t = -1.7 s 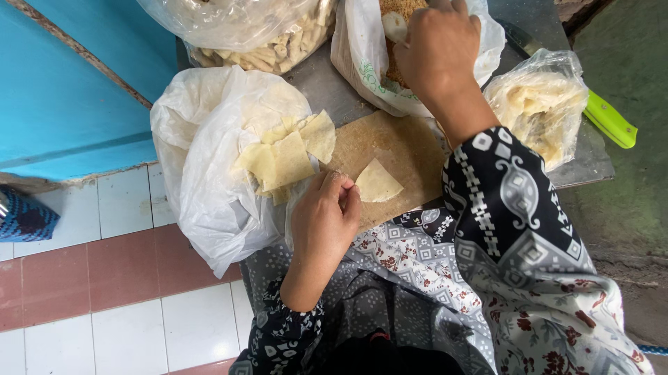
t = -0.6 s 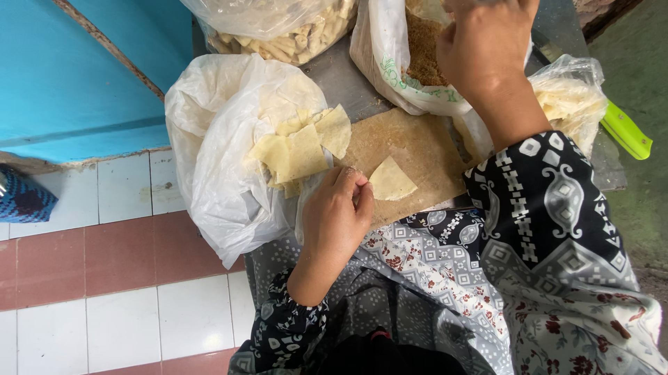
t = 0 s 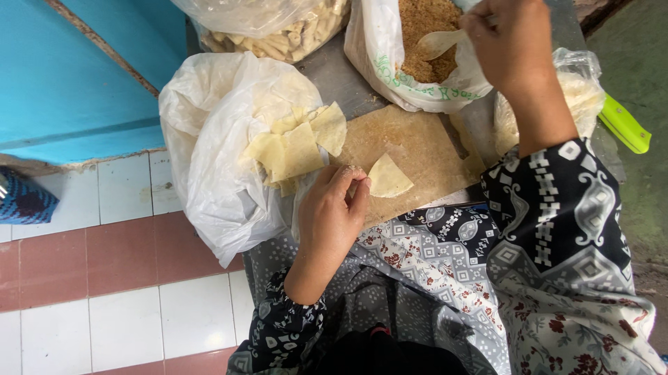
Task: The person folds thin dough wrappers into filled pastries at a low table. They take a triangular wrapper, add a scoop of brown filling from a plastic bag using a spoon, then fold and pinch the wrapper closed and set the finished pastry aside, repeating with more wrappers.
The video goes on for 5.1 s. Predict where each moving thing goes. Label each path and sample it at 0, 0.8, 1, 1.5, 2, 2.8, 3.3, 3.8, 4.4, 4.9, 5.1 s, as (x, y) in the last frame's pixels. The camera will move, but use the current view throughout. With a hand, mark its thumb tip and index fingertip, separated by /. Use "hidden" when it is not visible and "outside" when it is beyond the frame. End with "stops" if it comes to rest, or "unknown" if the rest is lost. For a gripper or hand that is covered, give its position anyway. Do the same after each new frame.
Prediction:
triangular dough wrapper: (387, 178) (382, 177) (382, 176) (384, 179) (386, 176) (385, 176) (384, 176) (380, 177) (383, 171) stops
white plastic spoon: (446, 41) (460, 48) (468, 71) (400, 172) (400, 175) (422, 95) (437, 40) stops
right hand: (475, 20)/(475, 18) (495, 33)/(485, 33) (513, 60)/(507, 65) (433, 166)/(438, 168) (434, 172)/(437, 169) unknown

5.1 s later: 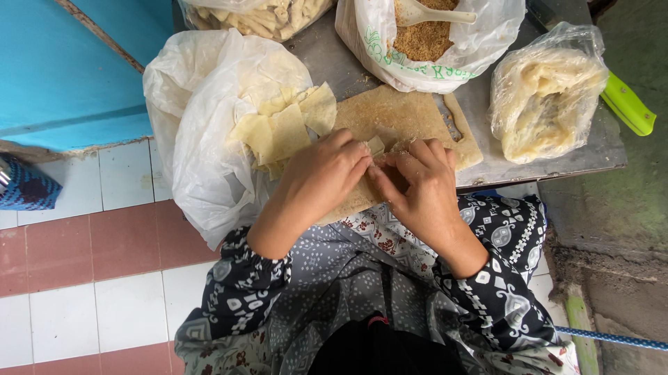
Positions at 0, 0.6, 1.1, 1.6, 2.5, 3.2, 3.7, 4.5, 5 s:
triangular dough wrapper: (376, 150) (372, 155) (372, 149) (371, 151) (374, 135) (366, 109) hidden hidden hidden
triangular dough wrapper: (319, 109) (319, 109) (319, 109) (319, 109) (319, 109) (319, 109) (319, 109) (365, 150) (388, 172)
left hand: (368, 160)/(360, 157) (360, 164)/(357, 155) (363, 155)/(352, 151) (360, 162)/(358, 146) (353, 142)/(356, 71) (232, 144)/(181, 87) (241, 142)/(198, 100) (349, 151)/(355, 137) (375, 188)/(370, 155)
right hand: (377, 171)/(385, 161) (380, 170)/(380, 158) (378, 161)/(384, 154) (375, 166)/(380, 151) (400, 150)/(406, 99) (355, 101)/(341, 46) outside (399, 131)/(398, 102) (419, 152)/(424, 134)

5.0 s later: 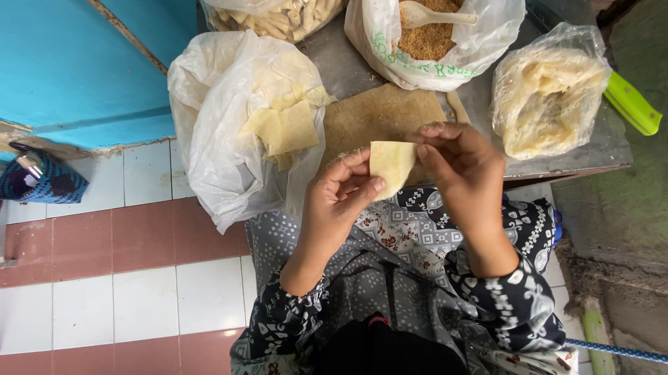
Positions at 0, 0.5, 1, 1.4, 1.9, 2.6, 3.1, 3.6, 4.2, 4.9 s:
triangular dough wrapper: (391, 167) (387, 168) (386, 172) (387, 175) (395, 202) (380, 206) (394, 210) (389, 207) (380, 215) (380, 200)
left hand: (379, 183)/(375, 152) (380, 193)/(378, 171) (385, 196)/(379, 179) (392, 202)/(382, 189) (377, 208)/(377, 188) (375, 206)/(364, 179) (389, 210)/(381, 189) (378, 213)/(375, 186) (383, 207)/(384, 194) (376, 216)/(370, 192)
right hand: (423, 149)/(428, 131) (402, 185)/(406, 175) (404, 192)/(401, 180) (407, 200)/(408, 191) (400, 211)/(403, 196) (394, 227)/(400, 207) (412, 212)/(416, 195) (423, 201)/(418, 194) (399, 212)/(395, 200) (406, 209)/(411, 199)

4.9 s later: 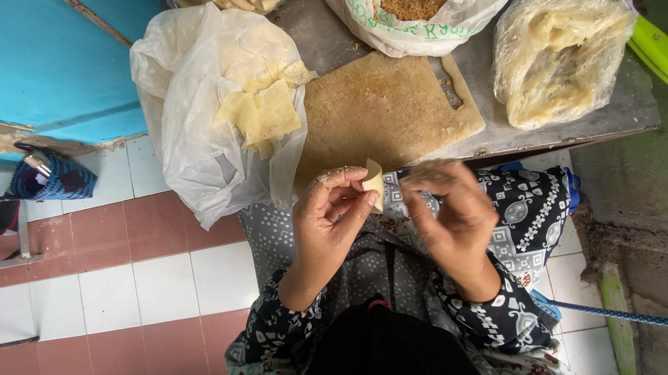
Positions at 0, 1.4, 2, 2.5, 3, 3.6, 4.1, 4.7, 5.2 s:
triangular dough wrapper: (374, 183) (376, 186) (383, 190) (377, 183) (442, 160) (380, 133) (368, 142) (376, 140) (415, 106)
thin pale dough wrapper: hidden hidden (374, 182) (364, 176) (302, 181) (243, 105) (228, 105) stops
left hand: (372, 200)/(364, 174) (373, 198)/(361, 193) (374, 197)/(352, 184) (353, 196)/(334, 180) (271, 174)/(251, 158) (219, 80)/(189, 47) (344, 155)/(331, 139) (360, 144)/(354, 133) (405, 108)/(401, 83)
right hand: (403, 191)/(408, 181) (391, 201)/(391, 188) (399, 191)/(396, 183) (391, 186)/(399, 179) (473, 153)/(470, 142) (343, 195)/(352, 143) (392, 139)/(398, 132) (489, 118)/(493, 107) (527, 85)/(514, 78)

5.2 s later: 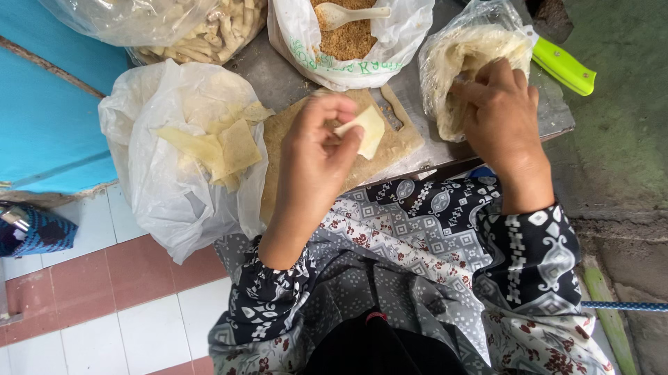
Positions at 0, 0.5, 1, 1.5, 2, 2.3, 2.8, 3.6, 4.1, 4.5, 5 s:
white plastic spoon: (349, 15) (349, 15) (349, 15) (349, 15) (349, 15) (349, 15) (349, 15) (351, 14) (352, 9) (372, 1) (371, 12)
triangular dough wrapper: (364, 130) (331, 163) (340, 163) (338, 160) (326, 163) (331, 158) (336, 160) (336, 163) (342, 170) (344, 161) (339, 167)
left hand: (356, 133)/(349, 111) (318, 166)/(307, 153) (319, 165)/(315, 161) (317, 163)/(310, 162) (305, 166)/(300, 167) (309, 160)/(304, 161) (314, 162)/(310, 163) (315, 163)/(315, 164) (336, 149)/(337, 147) (322, 157)/(323, 156) (320, 180)/(317, 178)
right hand: (467, 101)/(454, 96) (372, 158)/(350, 141) (391, 156)/(367, 136) (418, 129)/(396, 100) (488, 173)/(483, 129) (516, 162)/(483, 135) (506, 149)/(513, 109) (400, 11)/outside outside outside outside

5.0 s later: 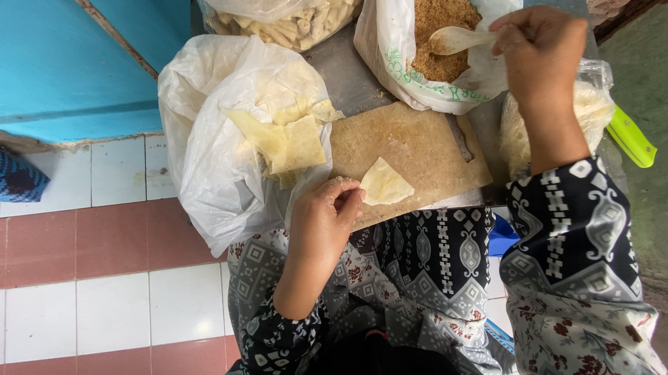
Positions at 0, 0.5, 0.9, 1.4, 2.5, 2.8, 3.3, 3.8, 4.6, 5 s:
white plastic spoon: (461, 40) (462, 51) (481, 59) (400, 182) (450, 80) (465, 49) stops
left hand: (363, 193)/(358, 190) (360, 191)/(355, 192) (360, 189)/(355, 190) (366, 187)/(354, 194) (374, 194)/(373, 189) (376, 195)/(375, 190) (382, 196)/(373, 194) (383, 195)/(373, 187) (381, 196)/(375, 189) (381, 197)/(373, 175)
right hand: (506, 30)/(491, 31) (506, 44)/(492, 43) (538, 56)/(526, 52) (453, 180)/(453, 180) (511, 40)/(510, 43) (451, 140)/(461, 138) (411, 186)/(413, 175) (398, 188)/(406, 179) (409, 189)/(410, 176) (394, 193)/(410, 179)

